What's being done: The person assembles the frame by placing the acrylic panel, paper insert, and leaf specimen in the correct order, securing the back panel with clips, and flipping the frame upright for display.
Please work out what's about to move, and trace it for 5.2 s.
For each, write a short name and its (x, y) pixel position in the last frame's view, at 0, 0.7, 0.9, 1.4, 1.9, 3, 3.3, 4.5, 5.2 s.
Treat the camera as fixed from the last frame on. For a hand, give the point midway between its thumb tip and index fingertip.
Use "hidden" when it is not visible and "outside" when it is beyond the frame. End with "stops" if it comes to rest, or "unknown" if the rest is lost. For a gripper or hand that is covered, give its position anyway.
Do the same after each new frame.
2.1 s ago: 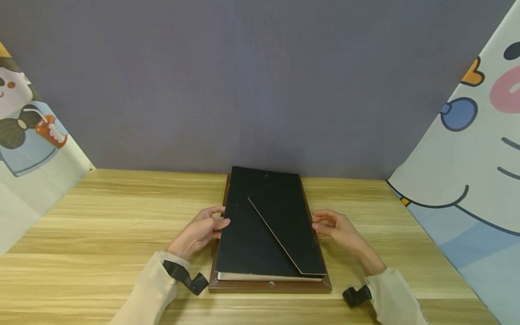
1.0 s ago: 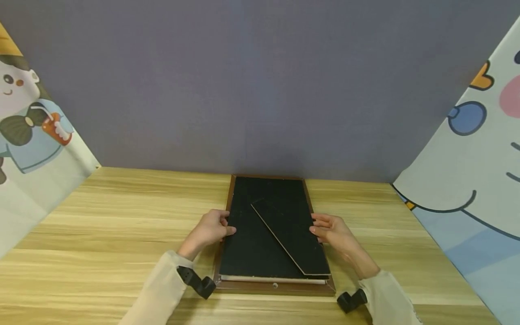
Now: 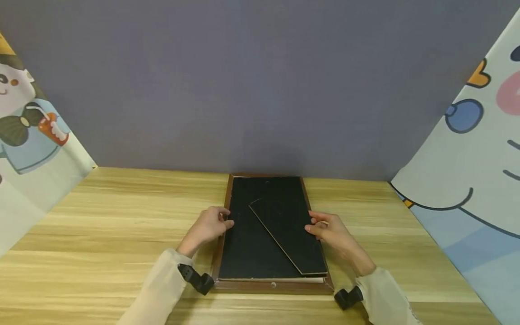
left hand: (231, 219) (231, 200) (231, 196) (232, 194) (231, 199) (232, 205) (232, 210) (230, 222) (231, 222)
right hand: (309, 220) (309, 223) (310, 223) (310, 223) (310, 224) (309, 223) (309, 225) (311, 227) (312, 234)

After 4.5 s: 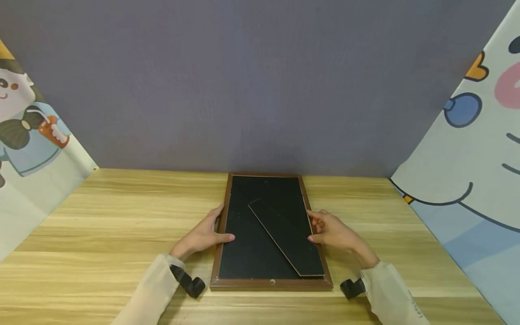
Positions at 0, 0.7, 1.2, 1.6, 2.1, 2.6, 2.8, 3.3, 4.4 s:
right hand: (310, 225) (311, 232) (310, 231) (310, 231) (309, 222) (307, 205) stops

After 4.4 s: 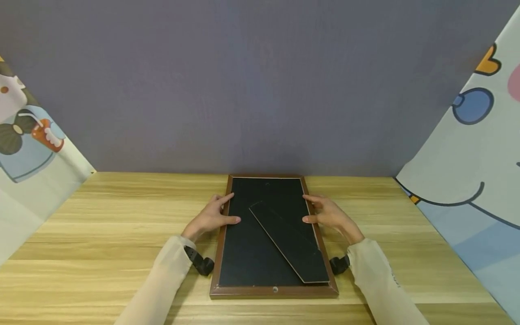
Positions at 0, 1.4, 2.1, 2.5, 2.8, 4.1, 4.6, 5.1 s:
black back panel with kickstand: (270, 228) (270, 229) (269, 229) (270, 229) (270, 229) (269, 230) (266, 221) (265, 208)
brown wooden picture frame: (270, 230) (270, 230) (270, 230) (270, 230) (270, 230) (269, 233) (267, 223) (265, 209)
left hand: (238, 207) (236, 207) (233, 196) (232, 195) (232, 196) (228, 210) (224, 204) (219, 191)
right hand: (306, 207) (306, 208) (308, 207) (308, 207) (308, 206) (310, 208) (311, 199) (314, 188)

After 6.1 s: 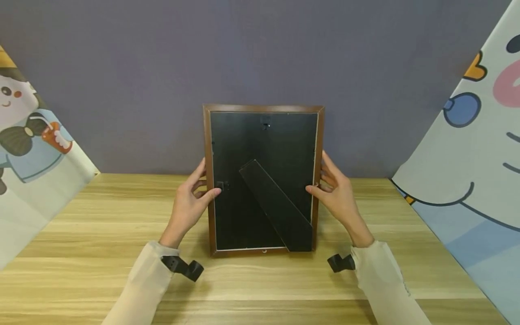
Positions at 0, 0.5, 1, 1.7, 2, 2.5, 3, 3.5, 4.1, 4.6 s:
black back panel with kickstand: (264, 182) (265, 180) (267, 181) (267, 181) (267, 180) (269, 179) (269, 181) (269, 185) (270, 194) (271, 195)
left hand: (213, 175) (212, 175) (210, 180) (210, 180) (211, 178) (212, 177) (211, 181) (210, 184) (212, 193) (215, 196)
right hand: (318, 170) (322, 169) (328, 176) (328, 180) (328, 178) (296, 208) (292, 227) (290, 241) (288, 260) (287, 268)

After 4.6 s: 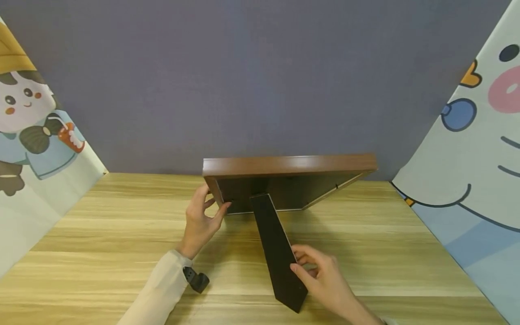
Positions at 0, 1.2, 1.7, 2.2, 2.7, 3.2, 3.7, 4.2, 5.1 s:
black back panel with kickstand: (276, 193) (276, 195) (275, 194) (275, 189) (270, 186) (266, 183) (266, 179) (266, 184) (279, 198)
brown wooden picture frame: (278, 184) (278, 186) (278, 186) (275, 181) (270, 178) (267, 175) (265, 170) stops
left hand: (223, 194) (225, 199) (223, 200) (223, 192) (221, 187) (215, 194) (217, 200) (219, 206) (232, 211)
right hand: (291, 262) (292, 268) (293, 267) (288, 261) (281, 256) (290, 248) (302, 238) (307, 227) (310, 209)

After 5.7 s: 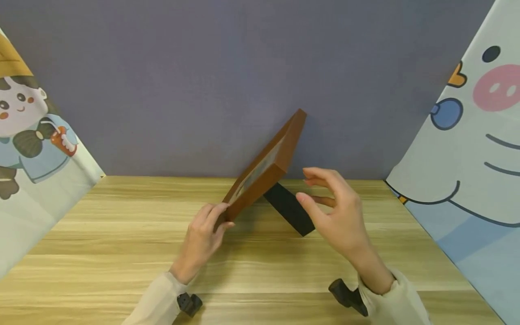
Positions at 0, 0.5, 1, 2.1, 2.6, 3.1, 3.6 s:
black back panel with kickstand: (281, 200) (283, 207) (302, 214) hidden hidden hidden hidden
brown wooden picture frame: (262, 172) (258, 176) (263, 183) (271, 198) (272, 201) (270, 201) (265, 198)
left hand: (233, 215) (241, 224) (260, 238) (223, 181) (225, 181) (216, 191) (211, 201)
right hand: (304, 186) (292, 174) (314, 170) (350, 159) (351, 154) (343, 138) (329, 127)

